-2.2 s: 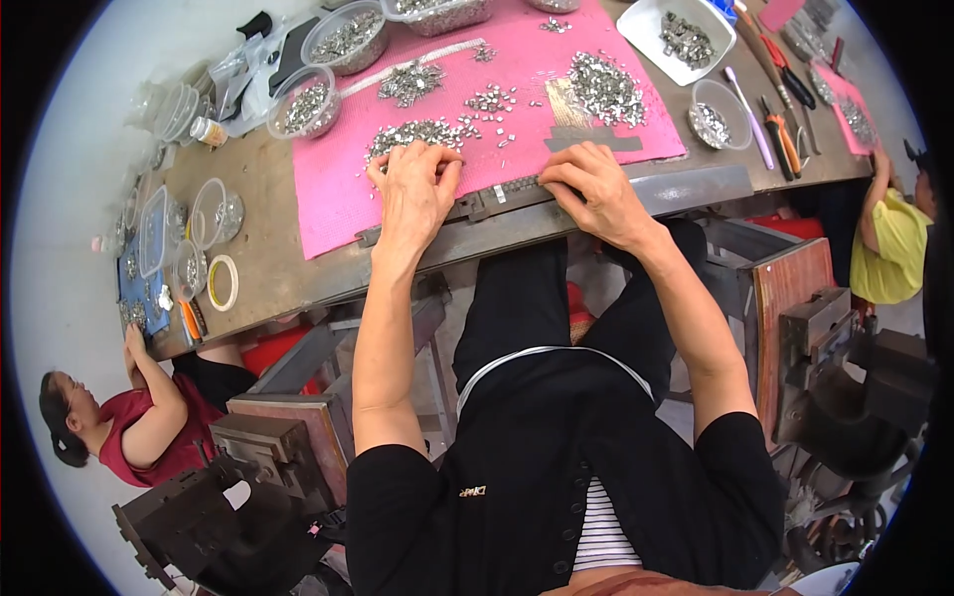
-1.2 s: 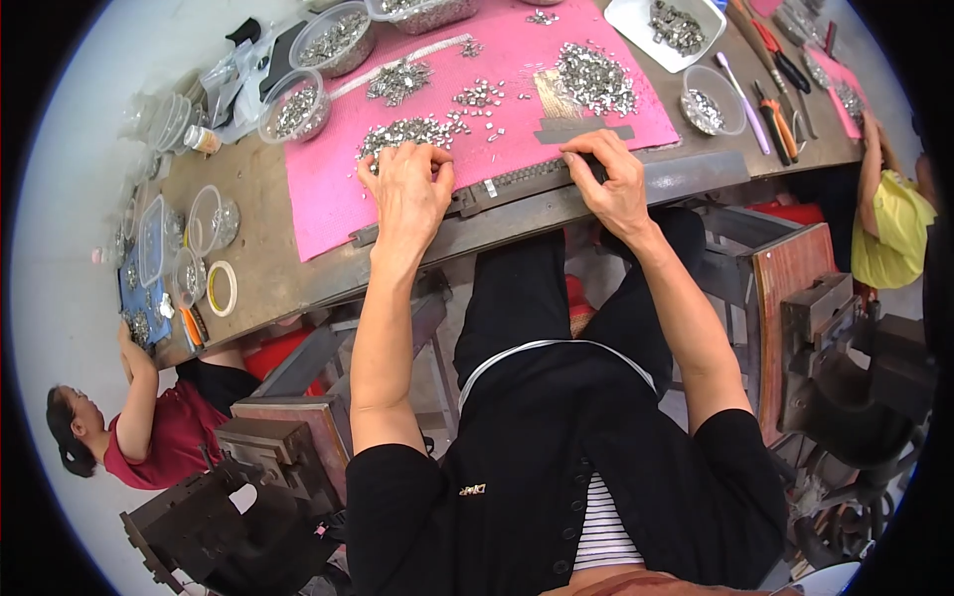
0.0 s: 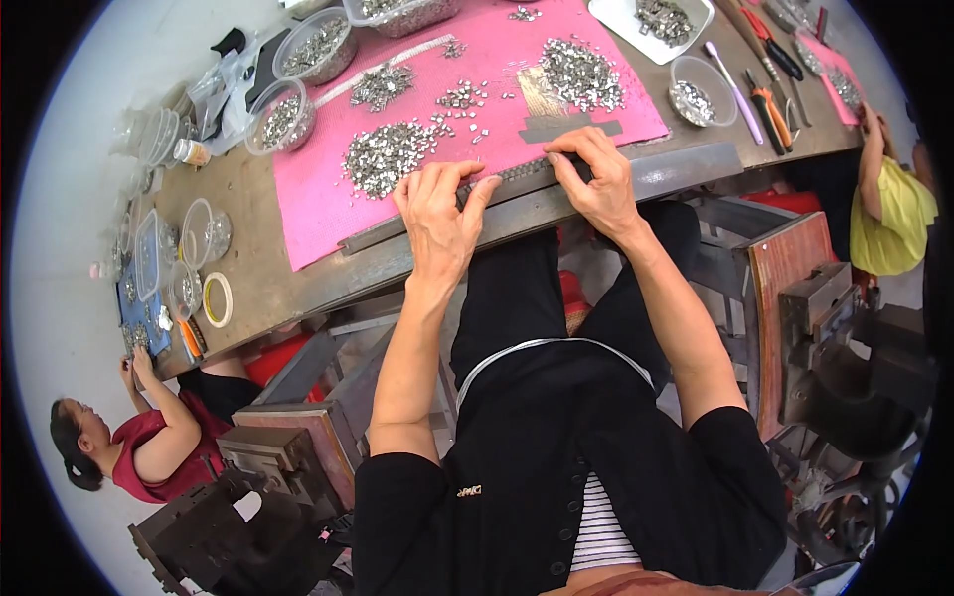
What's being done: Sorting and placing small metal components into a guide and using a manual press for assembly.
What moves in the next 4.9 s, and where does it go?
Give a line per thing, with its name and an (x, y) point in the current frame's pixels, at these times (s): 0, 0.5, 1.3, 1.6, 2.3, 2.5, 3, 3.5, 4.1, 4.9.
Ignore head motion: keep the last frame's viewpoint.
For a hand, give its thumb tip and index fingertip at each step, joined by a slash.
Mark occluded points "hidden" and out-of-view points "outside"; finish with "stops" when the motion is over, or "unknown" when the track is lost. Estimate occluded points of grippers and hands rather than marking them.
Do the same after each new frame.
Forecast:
small silver metal link: hidden hidden hidden hidden (475, 118) (481, 125) (487, 170) (490, 185) hidden hidden
left hand: (497, 185)/(480, 171) (468, 211)/(432, 190) (468, 217)/(434, 204) (456, 153)/(457, 141) (474, 138)/(471, 127) (478, 137)/(477, 126) (477, 178)/(474, 168) (483, 195)/(480, 182) (495, 193)/(484, 178) (494, 192)/(485, 179)
right hand: (554, 156)/(553, 150) (565, 175)/(573, 142) (566, 183)/(567, 155) (512, 136)/(508, 124) (484, 106)/(486, 99) (488, 105)/(490, 101) (509, 170)/(509, 161) (510, 187)/(502, 175) (514, 179)/(506, 168) (478, 127)/(480, 121)

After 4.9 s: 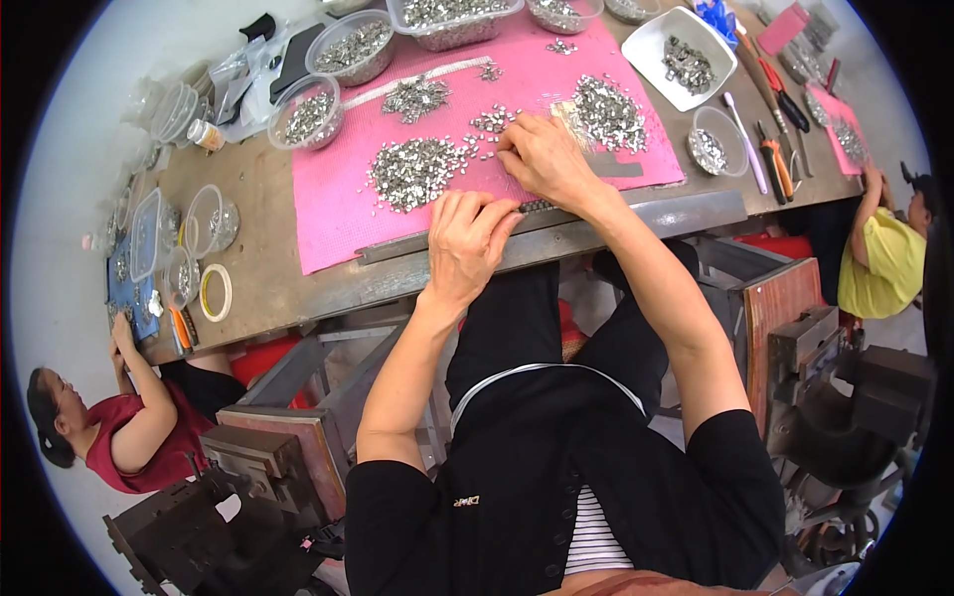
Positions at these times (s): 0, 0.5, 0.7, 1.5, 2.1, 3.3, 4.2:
small silver metal link: hidden (490, 153) (502, 157) (525, 208) hidden hidden hidden
left hand: (516, 219)/(510, 205) (512, 220)/(508, 206) (510, 220)/(507, 206) (507, 218)/(512, 206) (523, 201)/(509, 185) (499, 160)/(503, 147) (505, 160)/(509, 150)
right hand: (505, 153)/(507, 147) (496, 150)/(498, 145) (510, 156)/(512, 150) (536, 211)/(535, 202) (551, 139)/(548, 132) (530, 149)/(532, 137) (528, 145)/(529, 136)

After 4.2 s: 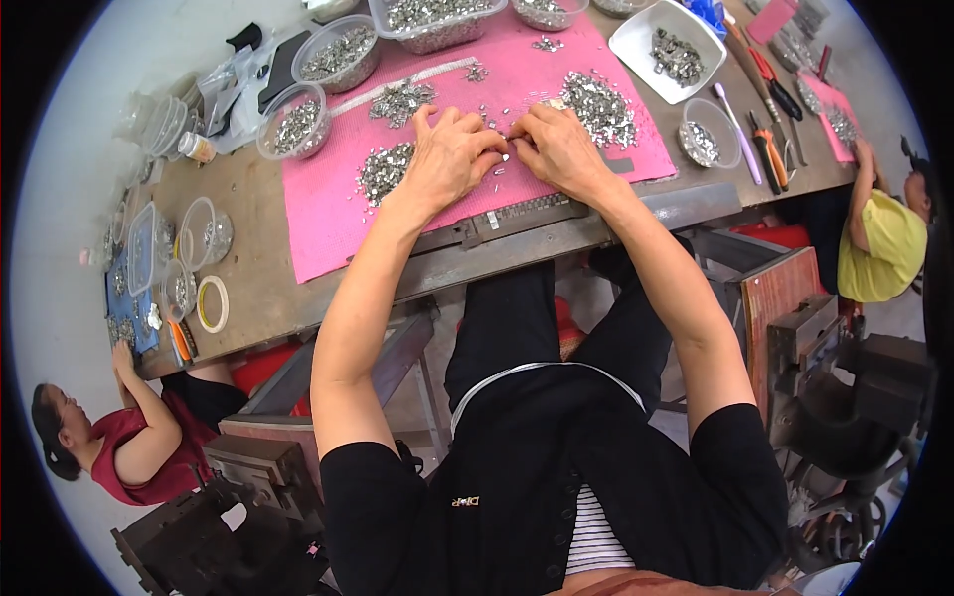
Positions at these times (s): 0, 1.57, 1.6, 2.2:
left hand: (495, 160)/(499, 149) (472, 150)/(473, 140) (468, 145)/(470, 134) (476, 139)/(474, 130)

